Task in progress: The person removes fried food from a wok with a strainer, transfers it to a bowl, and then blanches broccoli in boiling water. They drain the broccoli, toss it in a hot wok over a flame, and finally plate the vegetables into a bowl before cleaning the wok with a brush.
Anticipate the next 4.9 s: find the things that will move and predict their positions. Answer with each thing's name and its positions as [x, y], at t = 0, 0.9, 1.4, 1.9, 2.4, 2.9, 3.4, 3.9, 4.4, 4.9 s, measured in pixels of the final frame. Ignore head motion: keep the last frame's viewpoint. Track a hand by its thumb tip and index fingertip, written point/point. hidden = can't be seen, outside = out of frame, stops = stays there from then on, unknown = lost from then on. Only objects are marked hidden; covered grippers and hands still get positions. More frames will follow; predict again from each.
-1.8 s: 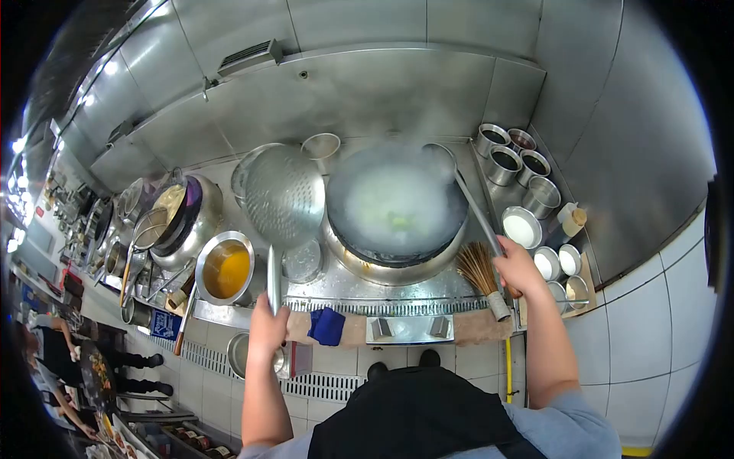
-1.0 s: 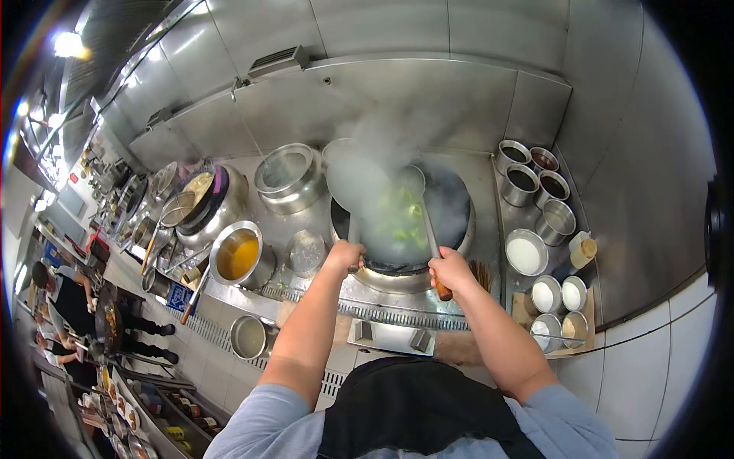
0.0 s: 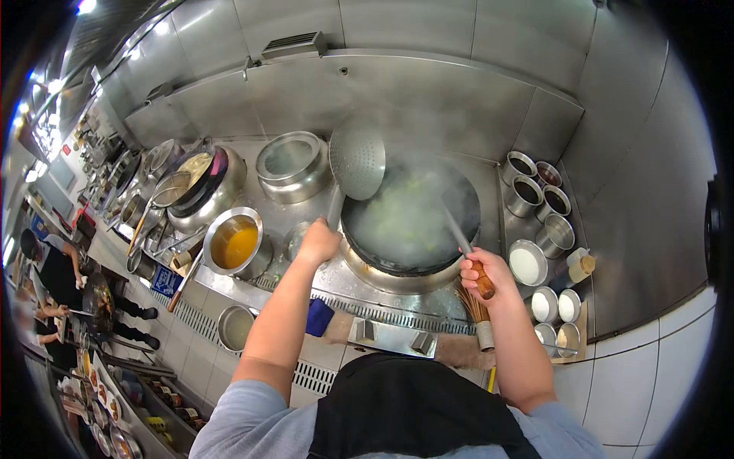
perforated steel strainer: [356, 168] [349, 171] [367, 190] [368, 187] [359, 183] [379, 197] [351, 175] [349, 181] [371, 202] [355, 183]
steel ladle with wooden handle: [453, 225] [443, 240] [460, 224] [473, 245] [471, 257] [460, 215] [464, 223] [462, 275] [458, 250] [469, 231]
sliced green peppers: [401, 210] [356, 172] [371, 194] [381, 192] [370, 190] [391, 200] [365, 177] [363, 185] [385, 209] [369, 185]
left hand: [337, 234]/[327, 227] [345, 245]/[341, 247] [360, 263]/[355, 264] [360, 257]/[358, 258] [346, 261]/[344, 261] [367, 265]/[364, 264] [340, 251]/[337, 251] [333, 258]/[332, 256] [356, 276]/[351, 276] [336, 254]/[338, 252]
right hand: [470, 253]/[469, 253] [457, 271]/[455, 267] [484, 265]/[475, 258] [484, 299]/[480, 280] [501, 291]/[496, 285] [472, 274]/[472, 250] [487, 265]/[480, 247] [494, 306]/[485, 302] [486, 294]/[473, 285] [475, 276]/[477, 255]

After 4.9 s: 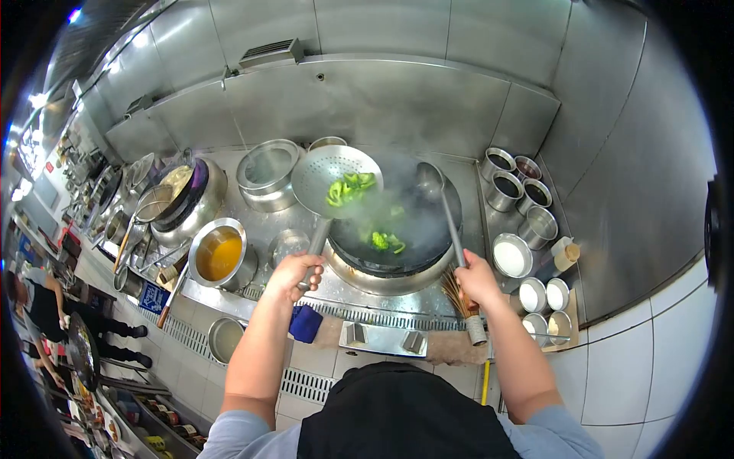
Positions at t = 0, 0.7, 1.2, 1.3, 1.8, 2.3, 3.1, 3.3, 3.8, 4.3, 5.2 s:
perforated steel strainer: [336, 187] [325, 182] [358, 203] [363, 205] [328, 190] [323, 168] [308, 178] [309, 181] [352, 205] [334, 191] [312, 187]
steel ladle with wooden handle: [452, 227] [454, 257] [448, 232] [451, 229] [462, 256] [426, 237] [408, 249] [417, 244] [440, 234] [451, 252] [442, 243]
sliced green peppers: [350, 188] [339, 184] [369, 210] [375, 209] [342, 192] [337, 170] [321, 179] [320, 185] [368, 206] [354, 189] [332, 187]
left hand: [321, 259]/[323, 256] [310, 258]/[312, 256] [346, 273]/[342, 273] [350, 274]/[348, 274] [312, 259]/[311, 259] [302, 243]/[306, 240] [298, 248]/[297, 249] [300, 252]/[299, 253] [341, 268]/[337, 269] [317, 254]/[321, 254] [301, 256]/[302, 255]
right hand: [460, 271]/[461, 251] [481, 292]/[475, 284] [471, 281]/[464, 267] [472, 276]/[466, 263] [483, 306]/[476, 282] [440, 267]/[433, 254] [439, 270]/[435, 269] [453, 272]/[445, 269] [461, 278]/[454, 267] [473, 304]/[466, 281] [475, 270]/[468, 265]

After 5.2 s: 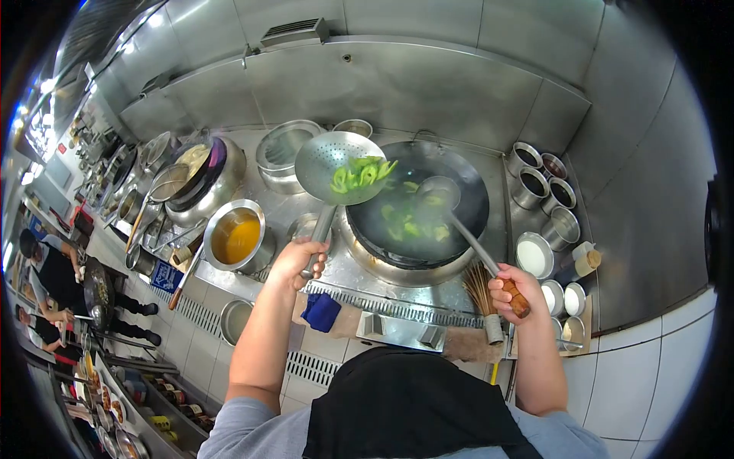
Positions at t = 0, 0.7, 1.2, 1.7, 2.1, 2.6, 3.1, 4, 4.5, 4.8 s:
perforated steel strainer: [339, 173] [396, 203] [362, 142] [334, 160] [290, 220] [299, 226] [297, 232] [299, 230] [298, 239] [301, 245]
steel ladle with wooden handle: [473, 241] [468, 211] [448, 215] [421, 238] [414, 244] [363, 245] [422, 234] [457, 290] [443, 268] [421, 264]
sliced green peppers: [361, 174] [407, 204] [380, 141] [348, 159] [304, 218] [306, 225] [307, 230] [310, 229] [309, 237] [312, 243]
left hand: [325, 245]/[326, 244] [377, 263]/[381, 264] [338, 215]/[339, 218] [313, 244]/[314, 244] [286, 302]/[284, 301] [299, 300]/[296, 301] [292, 307]/[293, 305] [287, 309]/[291, 302] [289, 318]/[293, 313] [292, 322]/[293, 319]
right hand: [503, 272]/[496, 266] [481, 277]/[479, 245] [451, 250]/[449, 246] [438, 269]/[436, 261] [440, 278]/[435, 270] [388, 297]/[379, 272] [437, 282]/[440, 256] [477, 348]/[481, 319] [457, 317]/[454, 301] [444, 309]/[442, 293]

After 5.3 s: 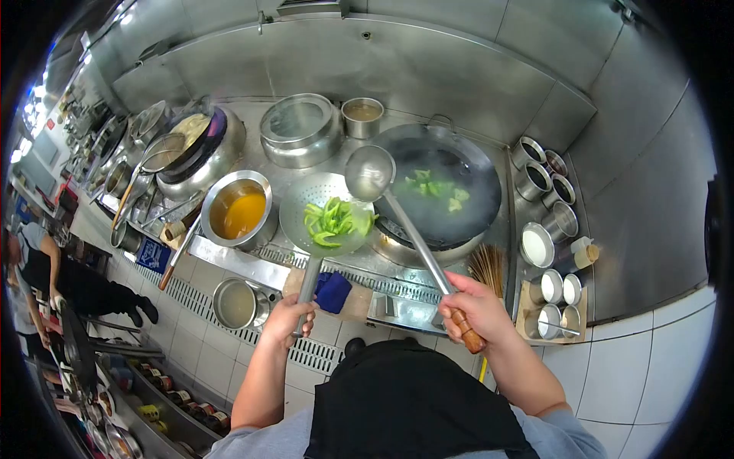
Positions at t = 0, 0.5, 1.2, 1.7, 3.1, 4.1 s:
perforated steel strainer: [326, 220] [317, 229] [319, 214] [312, 212] [306, 200] [434, 165]
steel ladle with wooden handle: [413, 233] [436, 219] [442, 218] [471, 233] [398, 212] [482, 188]
sliced green peppers: [336, 220] [334, 226] [332, 214] [325, 209] [325, 197] [416, 154]
left hand: [314, 306]/[314, 300] [310, 309]/[312, 306] [306, 297]/[310, 291] [300, 294]/[304, 287] [303, 281]/[308, 277] [380, 258]/[387, 248]
right hand: [447, 299]/[436, 272] [450, 279]/[453, 252] [461, 294]/[464, 262] [476, 281]/[472, 264] [426, 274]/[419, 241] [487, 278]/[498, 241]

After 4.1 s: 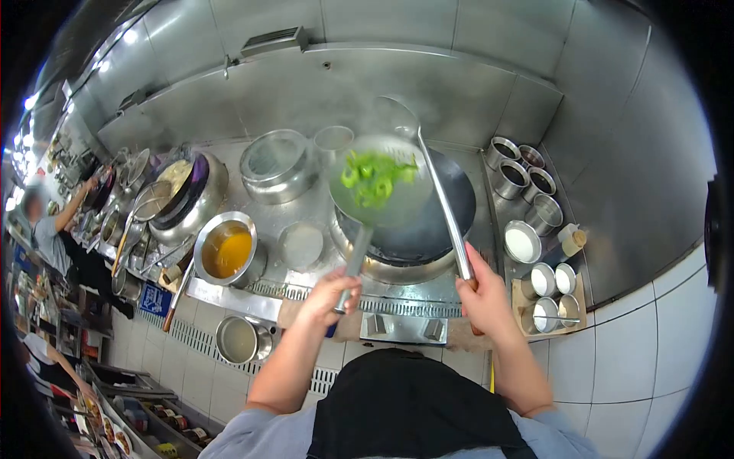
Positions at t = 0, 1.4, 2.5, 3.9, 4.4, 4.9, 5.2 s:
perforated steel strainer: [378, 188] [394, 195] [357, 179] [294, 250] stops
steel ladle with wooden handle: [443, 199] [492, 196] [462, 217] outside hidden outside outside
sliced green peppers: [376, 177] [393, 190] [416, 156] outside hidden outside outside
left hand: [356, 280]/[362, 270] [386, 284]/[390, 276] [343, 269]/[343, 264] outside outside outside outside
right hand: [461, 284]/[467, 247] [509, 296]/[514, 260] [509, 270]/[480, 251] outside outside outside outside

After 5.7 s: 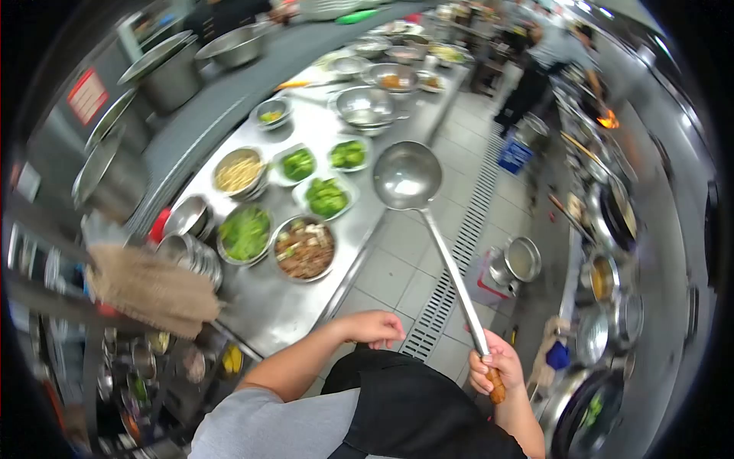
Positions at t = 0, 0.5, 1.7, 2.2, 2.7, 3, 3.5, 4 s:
steel ladle with wooden handle: [447, 259] [600, 441] outside outside outside outside outside [638, 422]
blue cloth: [557, 356] [557, 356] [589, 361] [579, 399] [581, 396] [576, 417] [574, 416] [579, 393]
broccoli florets: [592, 411] [592, 411] [592, 411] [592, 411] [593, 410] [593, 411] [594, 410] [598, 393]
left hand: [402, 335]/[401, 338] [532, 393]/[528, 389] [599, 350]/[593, 360] [590, 389]/[583, 406] [589, 390]/[580, 401] [587, 413]/[577, 420] [580, 414]/[578, 416] [586, 390]/[583, 392]
right hand: [488, 359]/[468, 329] outside outside outside outside outside outside unknown

